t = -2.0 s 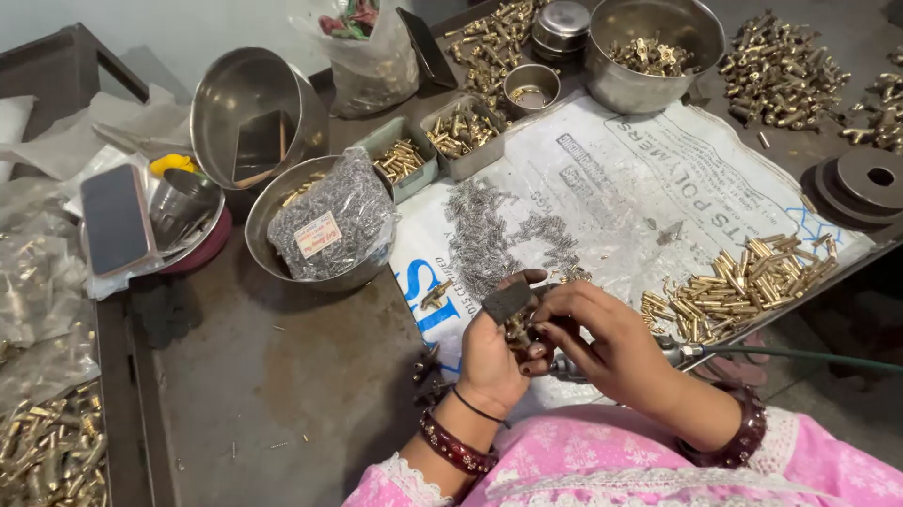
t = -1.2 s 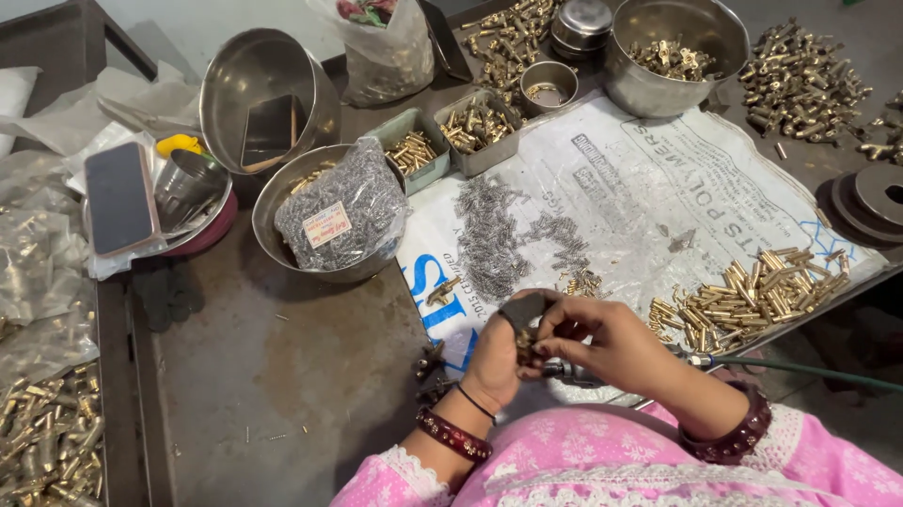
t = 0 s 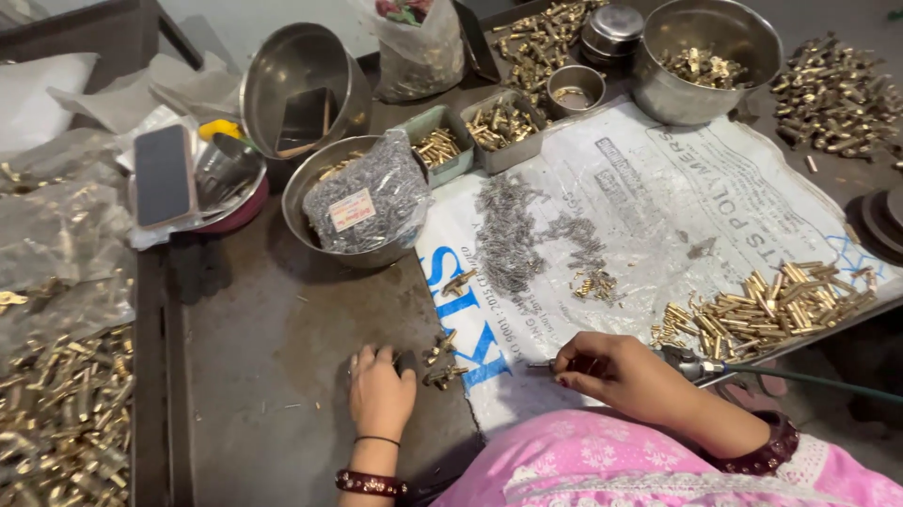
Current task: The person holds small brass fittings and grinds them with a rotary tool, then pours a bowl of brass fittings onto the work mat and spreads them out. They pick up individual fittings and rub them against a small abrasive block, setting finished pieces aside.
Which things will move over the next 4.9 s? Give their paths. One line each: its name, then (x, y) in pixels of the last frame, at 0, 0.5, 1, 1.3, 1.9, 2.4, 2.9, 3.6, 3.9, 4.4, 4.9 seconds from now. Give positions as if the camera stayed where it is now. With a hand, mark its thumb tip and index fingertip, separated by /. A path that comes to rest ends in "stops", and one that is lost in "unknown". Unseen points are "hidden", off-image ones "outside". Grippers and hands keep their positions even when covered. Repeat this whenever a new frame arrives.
small brass fitting: (440, 346) (435, 348) (431, 349) (429, 350) (480, 304) (529, 260) (505, 245) (524, 272) (566, 317) (557, 321) (558, 313)
left hand: (406, 369)/(390, 349) (445, 314)/(445, 294) (451, 350)/(446, 348) (436, 339)/(442, 324) (558, 277)/(573, 281) (536, 243)/(553, 257) (506, 233)/(526, 251) (527, 249)/(546, 271) (571, 291)/(590, 305) (557, 289)/(578, 292) (555, 282)/(582, 282)
right hand: (565, 380)/(565, 371) (577, 362)/(575, 353) (566, 372)/(562, 361) (565, 379)/(563, 369) (586, 319)/(573, 300) (581, 241)/(571, 227) (584, 101)/(576, 90) (719, 248)/(711, 240) (692, 311)/(688, 299) (684, 298)/(691, 298) (589, 318)/(591, 305)

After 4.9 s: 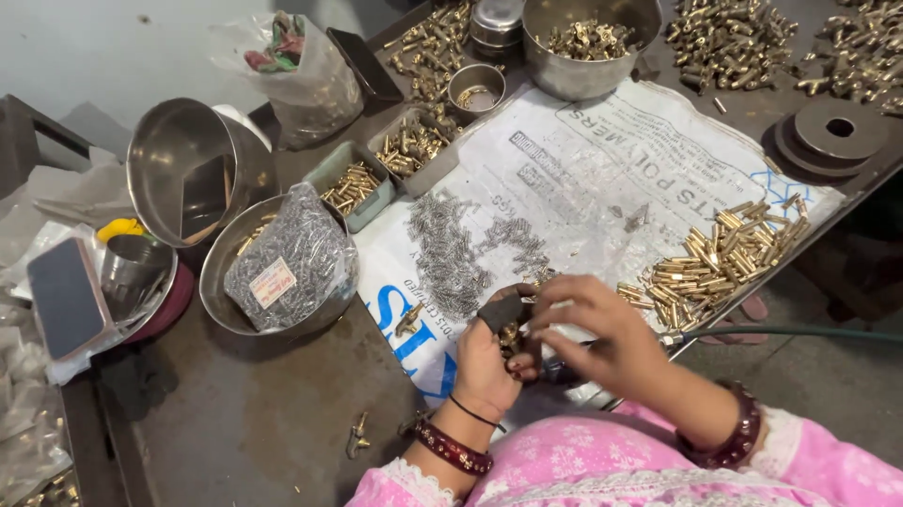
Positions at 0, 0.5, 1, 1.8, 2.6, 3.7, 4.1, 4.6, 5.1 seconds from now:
small brass fitting: (509, 338) (517, 349) (388, 350) hidden (392, 353) stops
small brass fitting: (415, 422) (415, 422) (415, 422) (415, 422) (440, 434) hidden hidden (436, 339) (497, 338)
left hand: (501, 300)/(528, 291) (510, 308)/(537, 291) (390, 360)/(380, 342) (415, 338)/(411, 315) (446, 454)/(423, 393) (541, 341)/(527, 311) (475, 314)/(489, 315) (431, 316)/(442, 309) (491, 299)/(511, 298)
right hand: (542, 333)/(539, 319) (537, 358)/(541, 340) (565, 366)/(561, 360) (533, 351)/(529, 341) (547, 384)/(539, 370) (564, 351)/(546, 339) (468, 175)/(459, 158) (592, 186)/(583, 172) (615, 298)/(609, 284)

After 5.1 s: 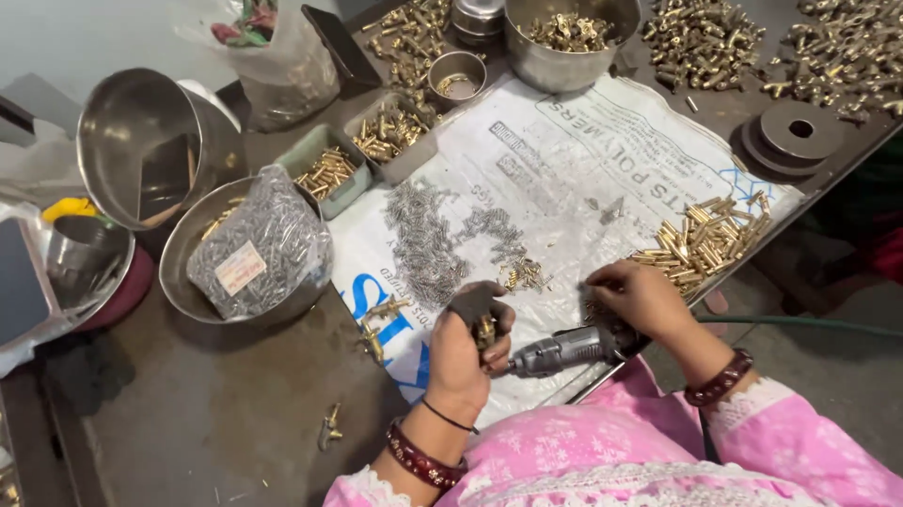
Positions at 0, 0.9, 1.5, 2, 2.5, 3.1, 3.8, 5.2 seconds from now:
grey rotary tool with green hose: (578, 348) (578, 348) (578, 348) (578, 348) (576, 351) (657, 309) (627, 383) (607, 356)
small brass fitting: (484, 330) (466, 331) (464, 343) (484, 354) (502, 367) (527, 385) (434, 387) hidden
left hand: (477, 292)/(496, 291) (449, 297)/(473, 295) (446, 306)/(472, 297) (466, 318)/(495, 316) (514, 391)/(496, 385) (541, 432)/(555, 402) (397, 354)/(456, 375) outside
right hand: (596, 292)/(590, 279) (549, 242)/(549, 234) (488, 345)/(476, 332) (513, 359)/(510, 344) (609, 386)/(601, 391) (670, 362)/(610, 277) (572, 446)/(560, 386) (567, 425)/(544, 361)

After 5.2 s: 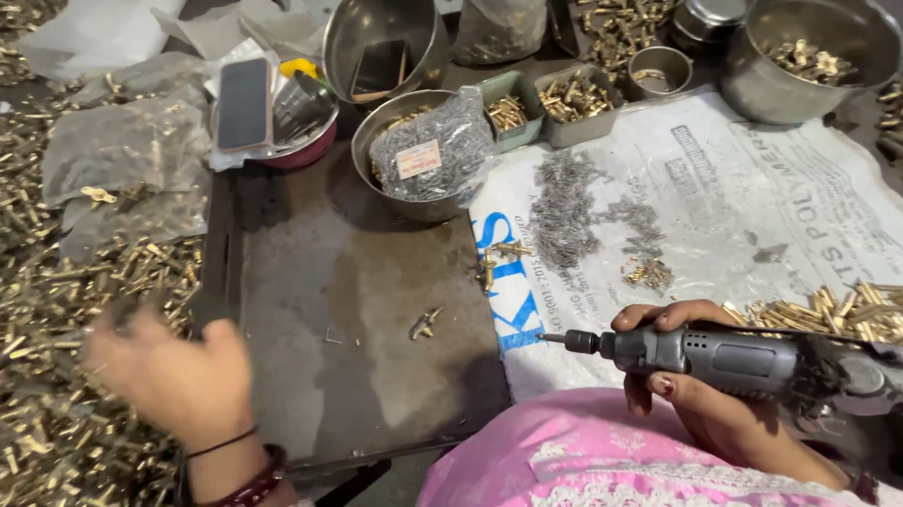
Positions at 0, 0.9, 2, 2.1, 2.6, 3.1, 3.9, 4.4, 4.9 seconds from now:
grey rotary tool with green hose: (720, 356) (700, 355) (715, 396) (712, 386) (681, 342) (692, 351) (715, 404) (635, 395) (681, 385)
small brass fitting: (425, 324) (510, 333) (379, 320) hidden hidden hidden hidden hidden hidden
small brass fitting: (485, 272) (485, 272) (485, 272) (485, 272) (481, 265) (516, 319) (523, 328) (534, 332) hidden
left hand: (232, 323)/(199, 305) (509, 294)/(535, 328) (388, 331)/(382, 330) (265, 298)/(251, 274) (480, 284)/(480, 263) (524, 283)/(530, 312) (521, 280)/(549, 314) (537, 301)/(559, 322) (376, 290)/(365, 288)
right hand: (662, 383)/(665, 322) (638, 392)/(639, 330) (638, 422)/(646, 368) (640, 411)/(648, 358) (615, 378)/(620, 325) (618, 380)/(625, 323) (643, 417)/(647, 371) (662, 445)/(603, 419) (661, 401)/(620, 377)

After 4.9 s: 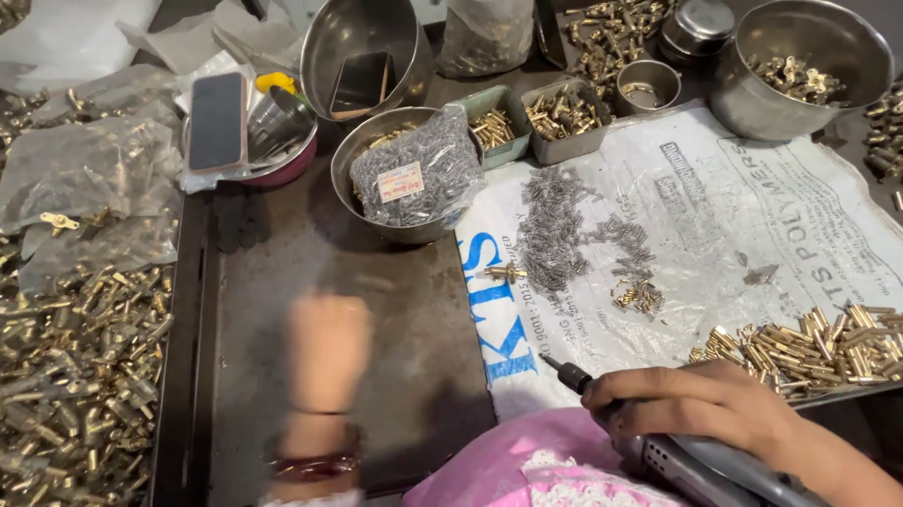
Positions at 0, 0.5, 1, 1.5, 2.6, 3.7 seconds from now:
grey rotary tool with green hose: (684, 458) (690, 473) (721, 420) (739, 431) (750, 448) (373, 265)
small brass fitting: (505, 273) (505, 263) (531, 341) (524, 354) (323, 339) (231, 394)
left hand: (357, 322)/(346, 320) (510, 289)/(518, 267) (524, 303)/(540, 312) (521, 303)/(555, 350) (309, 339)/(339, 330) (408, 326)/(403, 312)
right hand: (661, 466)/(616, 436) (673, 471)/(644, 443) (645, 433)/(656, 379) (657, 449)/(671, 392) (675, 477)/(684, 415) (550, 355)/(525, 323)

